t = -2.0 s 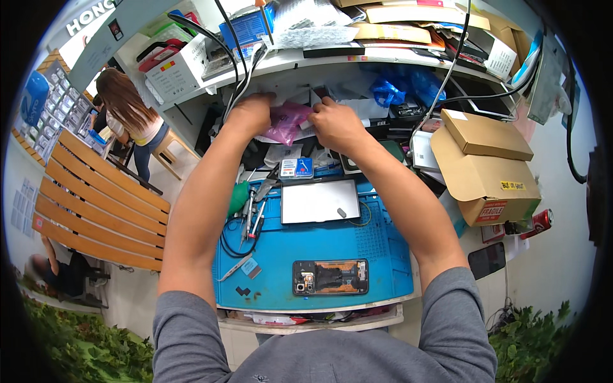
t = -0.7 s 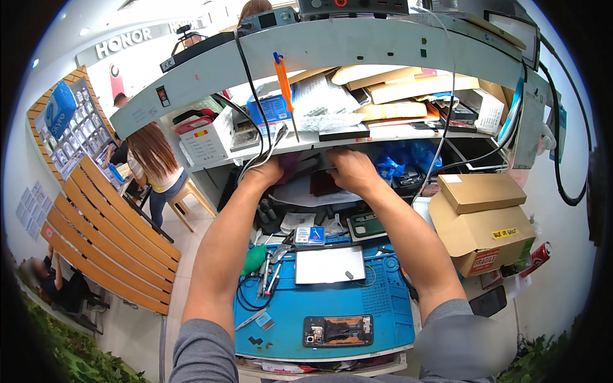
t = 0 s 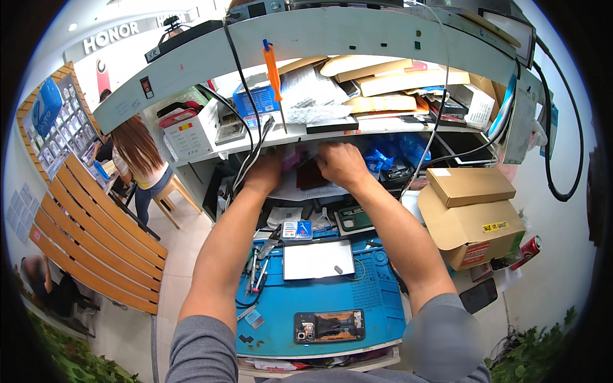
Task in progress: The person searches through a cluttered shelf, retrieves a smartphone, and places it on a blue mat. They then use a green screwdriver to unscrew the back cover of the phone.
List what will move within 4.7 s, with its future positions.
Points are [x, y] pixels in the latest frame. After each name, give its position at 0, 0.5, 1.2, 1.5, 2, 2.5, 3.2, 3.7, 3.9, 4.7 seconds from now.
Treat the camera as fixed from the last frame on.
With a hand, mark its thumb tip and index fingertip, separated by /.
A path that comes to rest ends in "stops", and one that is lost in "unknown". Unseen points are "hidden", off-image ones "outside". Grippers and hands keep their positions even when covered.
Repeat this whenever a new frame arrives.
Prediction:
pink plastic pouch: [291, 158] [285, 155] [275, 151] [270, 150] [273, 150] [295, 175] [249, 178] stops
left hand: [276, 170]/[276, 145] [280, 162]/[261, 130] [281, 161]/[272, 132] [275, 161]/[265, 129] [268, 160]/[263, 132] [287, 189]/[293, 154] [304, 181]/[316, 165] [303, 181]/[308, 167] [301, 171]/[304, 156] [306, 184]/[309, 159]
right hand: [316, 163]/[320, 158] [318, 188]/[317, 177] [294, 183]/[301, 179] [310, 166]/[312, 169] [316, 160]/[320, 159] [359, 174]/[355, 170] [360, 155]/[365, 149] [340, 186]/[339, 175] [338, 179]/[340, 173] [332, 195]/[332, 190]

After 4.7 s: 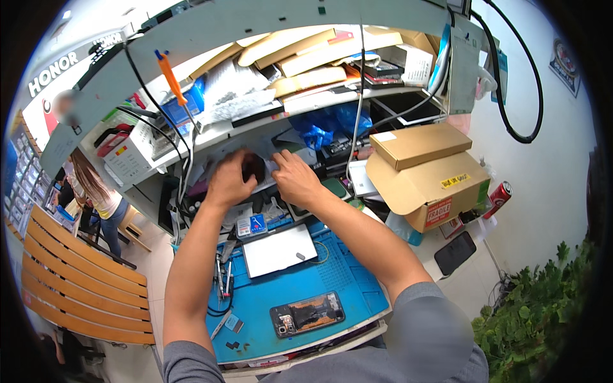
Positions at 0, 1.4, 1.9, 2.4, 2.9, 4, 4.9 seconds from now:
white charging cable: [358, 117] [358, 117] [358, 117] [358, 117] [358, 117] [362, 127] [336, 138]
left hand: [253, 178]/[251, 153] [281, 205]/[279, 167] [281, 210]/[282, 173] [284, 194]/[288, 159] [310, 208]/[305, 192] [294, 208]/[296, 192] [285, 209]/[290, 187]
right hand: [282, 184]/[281, 179] [333, 95]/[332, 74] [338, 85]/[349, 64] [315, 166]/[313, 148] [393, 261]/[391, 255] [350, 247]/[350, 242] [342, 219]/[331, 207]

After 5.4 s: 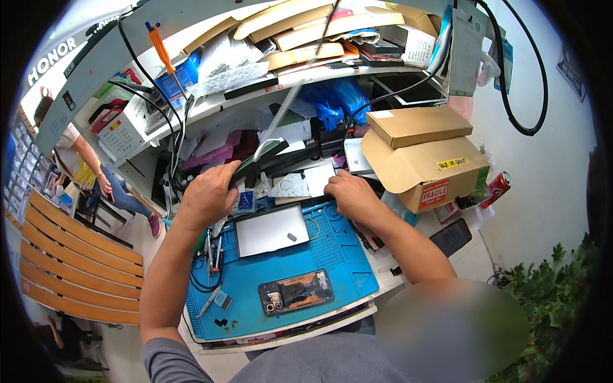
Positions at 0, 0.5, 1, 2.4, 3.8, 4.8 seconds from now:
pink plastic pouch: [213, 154] [213, 154] [213, 154] [213, 154] [217, 120] [248, 117]
clear bubble wrap pouch: [213, 141] [213, 141] [213, 141] [213, 141] hidden [247, 107]
phone in dark green case: [261, 158] [262, 162] [252, 164] [303, 179] [276, 182] [276, 182]
white charging cable: [287, 101] [328, 114] [336, 112] [358, 102] [325, 111] [325, 111]
left hand: [232, 189]/[238, 162] [238, 189]/[243, 163] [231, 192]/[235, 167] [304, 196]/[300, 174] [216, 183]/[216, 173] [201, 127]/[194, 118]
right hand: [338, 202]/[331, 196] [307, 199]/[313, 183] [313, 183]/[309, 180] [326, 206]/[324, 197] [242, 113]/[235, 105] [282, 116]/[281, 110]

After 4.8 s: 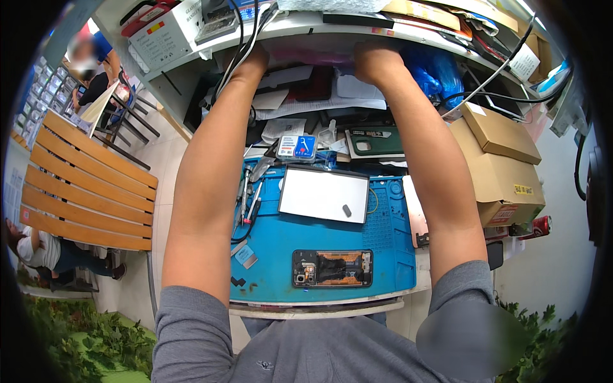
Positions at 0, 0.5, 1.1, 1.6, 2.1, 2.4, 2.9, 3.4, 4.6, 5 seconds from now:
pink plastic pouch: [319, 56] [344, 66] [381, 64] [359, 57] [359, 57] [359, 57] [359, 57] [359, 57] [387, 59] [387, 56]
clear bubble wrap pouch: [321, 44] [361, 55] [379, 54] [365, 46] [365, 46] [365, 46] [365, 46] [365, 46] hidden hidden
stack of white paper sheets: [321, 105] [321, 105] [321, 105] [321, 105] [321, 105] [321, 105] [274, 89] [283, 81] [303, 68] [306, 63]
left hand: [256, 54]/[250, 44] [248, 51]/[239, 41] [282, 63]/[282, 46] [265, 53]/[275, 38] [264, 51]/[270, 37] [263, 53]/[269, 40] [263, 53]/[268, 38] [264, 55]/[264, 41] [288, 63]/[279, 49] [285, 64]/[273, 42]
right hand: [360, 66]/[359, 58] [307, 84]/[304, 78] [319, 61]/[310, 52] [288, 106]/[280, 96] [291, 82]/[273, 72] [286, 99]/[272, 87] [291, 94]/[278, 88] [297, 80]/[284, 71] [331, 69]/[309, 56] [322, 62]/[311, 45]

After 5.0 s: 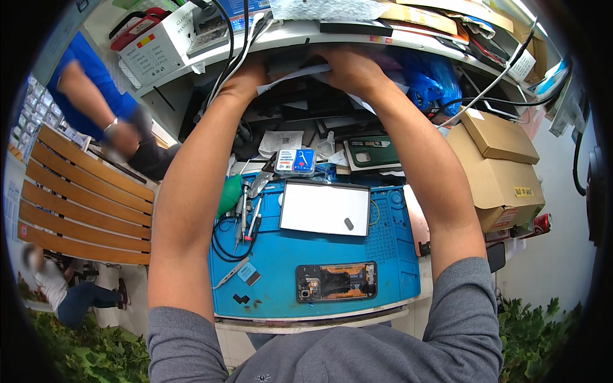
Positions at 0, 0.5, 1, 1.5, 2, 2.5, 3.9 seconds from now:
pink plastic pouch: [386, 63] [389, 64] [391, 68] [395, 69] [393, 67] [392, 65] [322, 79]
stack of white paper sheets: [305, 73] [305, 77] [302, 74] [307, 70] [306, 62] [300, 66] [336, 112]
left hand: [282, 74]/[269, 51] [290, 70]/[284, 58] [309, 118]/[312, 105] [290, 100]/[304, 82] [284, 82]/[286, 71] [277, 91]/[279, 76] [273, 105]/[294, 88]
right hand: [320, 71]/[309, 53] [323, 75]/[305, 55] [322, 73]/[301, 53] [322, 67]/[302, 46] [321, 62]/[310, 41] [318, 66]/[305, 47] [346, 70]/[341, 54]

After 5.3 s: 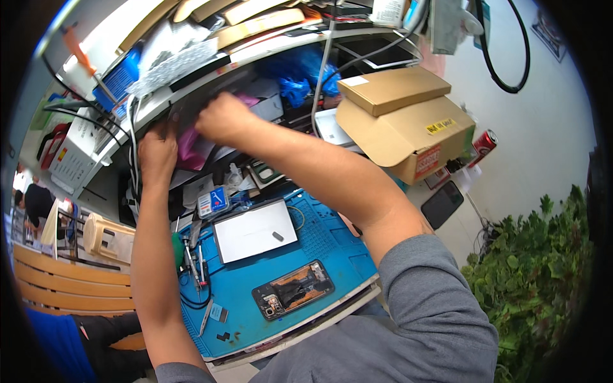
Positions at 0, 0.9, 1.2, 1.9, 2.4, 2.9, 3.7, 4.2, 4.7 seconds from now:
pink plastic pouch: [195, 146] [219, 131] [230, 135] [237, 167] [258, 166] [266, 216] [387, 111] [358, 78] [380, 68]
clear bubble wrap pouch: [192, 117] [211, 119] [206, 135] [226, 131] [206, 129] [256, 190] [398, 69] [361, 57] [369, 45]
left hand: [175, 118]/[171, 118] [214, 159]/[200, 125] [218, 163]/[203, 132] [227, 158]/[221, 128] [185, 144]/[171, 107] [247, 181]/[232, 158] [391, 63]/[387, 67] [327, 48]/[330, 48] [371, 46]/[348, 50]
right hand: [210, 128]/[214, 127] [240, 110]/[247, 118] [241, 110]/[231, 116] [236, 141]/[225, 135] [283, 143]/[275, 140] [279, 168]/[263, 159] [425, 257]/[429, 219] [404, 272]/[412, 249] [409, 258]/[414, 245]

